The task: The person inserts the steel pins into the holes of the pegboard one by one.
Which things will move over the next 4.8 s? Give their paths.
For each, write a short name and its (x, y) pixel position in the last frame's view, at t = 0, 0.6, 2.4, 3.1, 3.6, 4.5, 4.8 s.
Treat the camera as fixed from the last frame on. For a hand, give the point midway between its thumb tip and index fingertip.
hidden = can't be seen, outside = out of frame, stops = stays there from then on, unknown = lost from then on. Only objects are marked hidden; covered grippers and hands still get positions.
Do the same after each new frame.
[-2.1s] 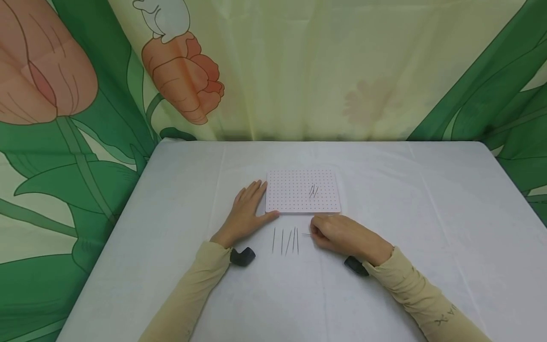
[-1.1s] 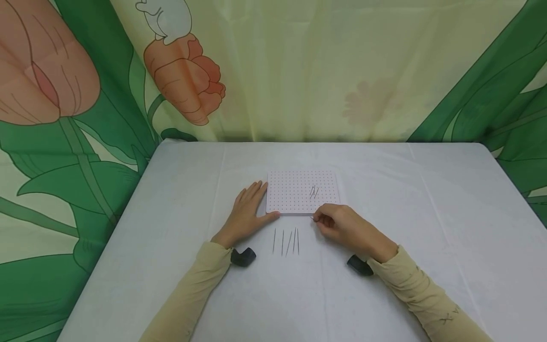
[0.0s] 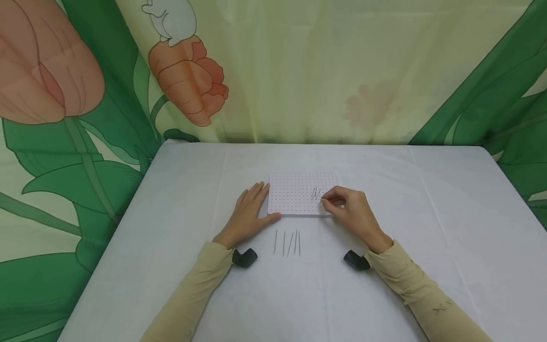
right hand: (327, 202) (325, 201) (323, 203) (313, 219) (304, 237) stops

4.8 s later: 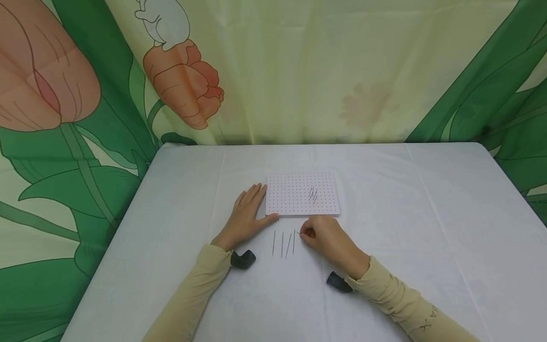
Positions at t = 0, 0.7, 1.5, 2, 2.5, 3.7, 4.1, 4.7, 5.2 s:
steel pin: (298, 233) (304, 234) (305, 231) (303, 228) (307, 218) (313, 202) stops
right hand: (305, 237) (315, 237) (313, 235) (311, 232) (313, 220) (318, 203) stops

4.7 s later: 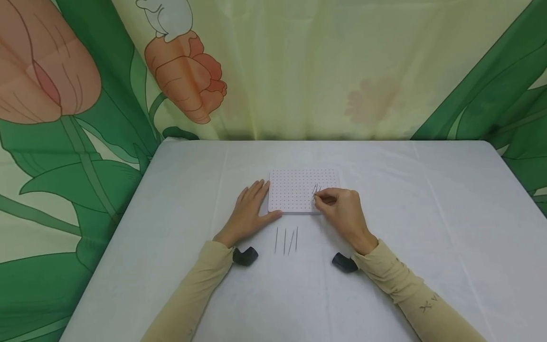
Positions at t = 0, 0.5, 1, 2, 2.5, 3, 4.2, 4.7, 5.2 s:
right hand: (319, 198) (321, 198) (315, 206) (300, 238) (299, 243) (304, 242) (311, 240) (316, 241) (312, 238)

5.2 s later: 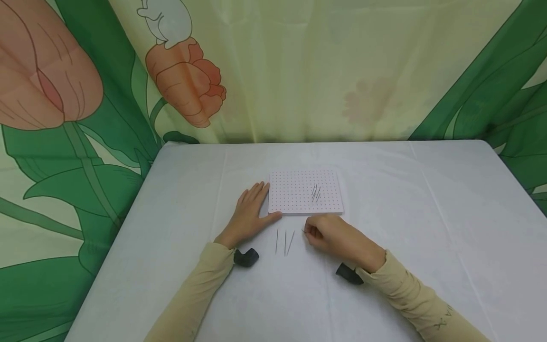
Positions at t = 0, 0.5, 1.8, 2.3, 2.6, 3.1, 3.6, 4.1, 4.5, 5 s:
steel pin: (303, 235) (306, 225) (319, 201) (318, 201) (317, 202) (319, 204) (319, 204) (319, 204) (319, 204) hidden
right hand: (312, 238) (311, 229) (324, 204) (324, 204) (323, 205) (325, 209) (307, 227) (293, 242) (296, 247) (296, 249)

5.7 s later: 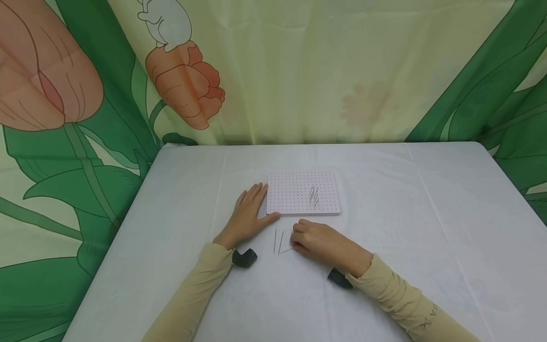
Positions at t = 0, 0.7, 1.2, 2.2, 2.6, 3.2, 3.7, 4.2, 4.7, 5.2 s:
steel pin: (286, 251) (289, 249) (289, 240) (301, 219) (310, 206) stops
right hand: (298, 247) (301, 246) (297, 245) (305, 223) (314, 210) stops

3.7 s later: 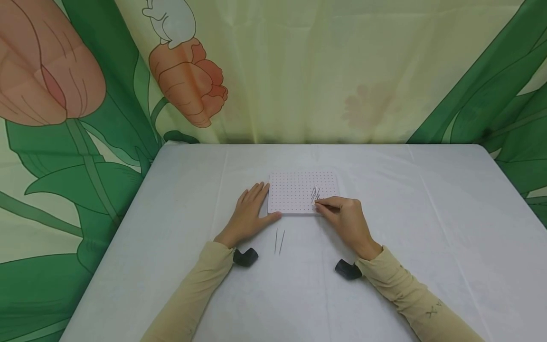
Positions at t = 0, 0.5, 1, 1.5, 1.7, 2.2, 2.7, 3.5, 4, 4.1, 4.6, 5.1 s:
right hand: (319, 207) (319, 207) (316, 206) (316, 206) (317, 206) (318, 206) (308, 219) (286, 246) (287, 248) (286, 248) (287, 246) (301, 241)

